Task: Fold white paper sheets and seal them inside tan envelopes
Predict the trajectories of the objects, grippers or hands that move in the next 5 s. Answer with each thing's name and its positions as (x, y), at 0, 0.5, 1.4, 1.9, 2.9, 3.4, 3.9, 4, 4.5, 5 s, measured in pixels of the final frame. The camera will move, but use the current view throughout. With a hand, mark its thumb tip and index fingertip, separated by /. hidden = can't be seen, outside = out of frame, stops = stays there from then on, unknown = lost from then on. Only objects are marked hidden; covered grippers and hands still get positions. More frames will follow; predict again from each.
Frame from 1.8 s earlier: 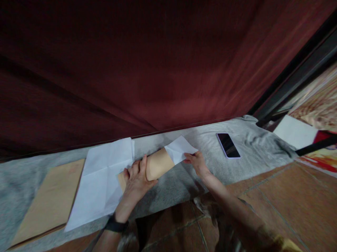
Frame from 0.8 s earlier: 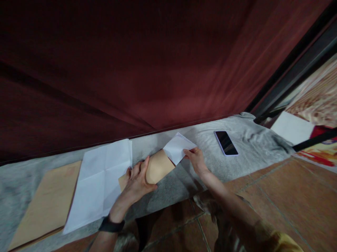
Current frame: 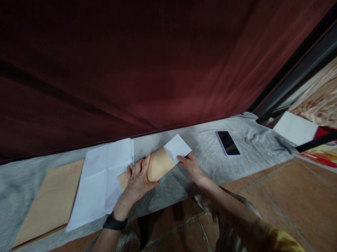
small tan envelope: (150, 168) (151, 167) (155, 164) (155, 163) (170, 145) (166, 147) (165, 153) stops
left hand: (154, 180)/(148, 156) (154, 179)/(149, 155) (157, 177)/(152, 154) (158, 177)/(153, 154) (169, 166)/(166, 160) (170, 168)/(167, 169) (163, 174)/(160, 174) (163, 175)/(159, 175) (158, 174)/(155, 172) (162, 175)/(164, 176)
right hand: (178, 157)/(178, 153) (183, 151)/(183, 152) (176, 161)/(174, 162) (178, 160)/(179, 154) (178, 160)/(180, 157) (171, 168)/(172, 166) (180, 164)/(177, 162) (176, 171)/(173, 171) (174, 175)/(171, 177) (174, 172)/(172, 174)

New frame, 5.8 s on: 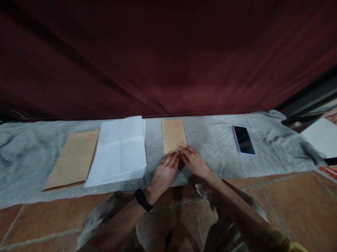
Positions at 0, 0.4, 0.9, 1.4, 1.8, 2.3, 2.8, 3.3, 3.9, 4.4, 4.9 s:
left hand: (173, 166)/(180, 159) (179, 172)/(181, 159) (177, 172)/(179, 157) (174, 172)/(171, 157) (174, 153)/(174, 142) (176, 160)/(179, 148) (177, 171)/(174, 159) (170, 164)/(172, 160) (169, 157)/(164, 154) (175, 155)/(171, 156) unknown
right hand: (183, 155)/(180, 157) (174, 162)/(169, 152) (172, 168)/(171, 153) (176, 168)/(176, 153) (175, 166)/(176, 152) (178, 165)/(177, 152) (184, 165)/(185, 151) (178, 172)/(176, 158) (179, 172)/(178, 158) (181, 172)/(178, 158) (187, 170)/(184, 158)

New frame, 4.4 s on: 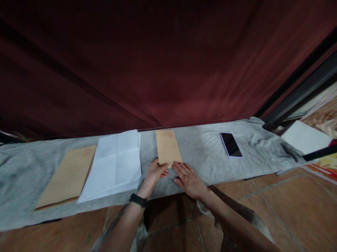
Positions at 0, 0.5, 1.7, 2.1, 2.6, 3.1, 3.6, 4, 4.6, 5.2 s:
small tan envelope: (168, 148) hidden (162, 142) (167, 140) (175, 132) (169, 139) (172, 139) (175, 140) (175, 147) (175, 149)
right hand: (175, 180)/(172, 167) (182, 177)/(178, 166) (185, 161)/(178, 151) (183, 159)/(177, 153) (191, 152)/(192, 152) (183, 156)/(182, 156) (185, 157)/(187, 157) (183, 159)/(185, 160) (185, 163)/(185, 163) (181, 163)/(177, 155)

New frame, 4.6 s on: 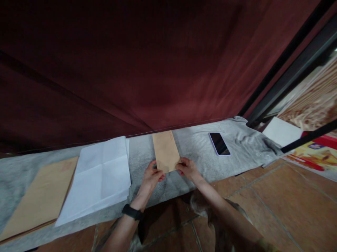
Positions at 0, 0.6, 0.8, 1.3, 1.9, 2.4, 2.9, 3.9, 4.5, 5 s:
left hand: (164, 171)/(159, 163) (162, 172)/(159, 166) (162, 172)/(159, 166) (161, 173)/(159, 165) (158, 173)/(159, 169) (175, 182)/(177, 169) (176, 184)/(177, 172) (177, 185)/(177, 170) (178, 187)/(175, 172) (172, 188)/(168, 172)
right hand: (176, 166)/(176, 167) (173, 167)/(168, 159) (170, 171)/(167, 161) (172, 170)/(168, 161) (176, 169)/(176, 154) (181, 167)/(180, 153) (174, 165)/(170, 158) (167, 153)/(166, 147) (170, 158)/(171, 148) (181, 158)/(182, 149)

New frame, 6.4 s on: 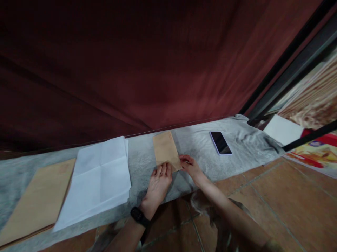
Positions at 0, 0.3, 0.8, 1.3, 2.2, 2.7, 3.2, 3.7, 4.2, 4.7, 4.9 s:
small tan envelope: (167, 151) (166, 149) (155, 139) (165, 139) (168, 141) (166, 142) (167, 141) (163, 144) (161, 145) (164, 147) (164, 146)
left hand: (167, 175)/(171, 165) (166, 172)/(169, 161) (145, 154)/(152, 154) (161, 159)/(159, 163) (167, 164)/(166, 166) (166, 164)/(167, 164) (168, 165)/(168, 165) (168, 167)/(167, 166) (165, 164)/(164, 160) (168, 162)/(167, 159) (166, 161)/(166, 155)
right hand: (181, 163)/(178, 159) (178, 162)/(176, 156) (170, 163)/(168, 162) (168, 162)/(169, 162) (176, 162)/(174, 160) (178, 157)/(178, 155) (174, 160)/(174, 161) (177, 156)/(174, 161) (176, 163)/(171, 156) (176, 163)/(167, 157) (182, 158)/(174, 152)

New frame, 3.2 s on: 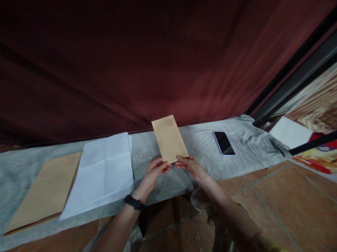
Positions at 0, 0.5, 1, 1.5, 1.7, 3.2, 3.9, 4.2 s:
small tan envelope: (170, 139) (165, 142) (163, 142) (167, 145) (166, 144) hidden (204, 145) (205, 145)
left hand: (170, 163)/(170, 163) (170, 165)/(169, 163) (167, 161)/(167, 158) (170, 160)/(169, 157) (168, 159)/(169, 153) (168, 169)/(168, 165) (165, 170)/(165, 166) (166, 172)/(165, 168)
right hand: (177, 158)/(177, 159) (180, 154)/(176, 159) (178, 161)/(173, 154) (178, 161)/(170, 154) (184, 156)/(177, 150) unknown

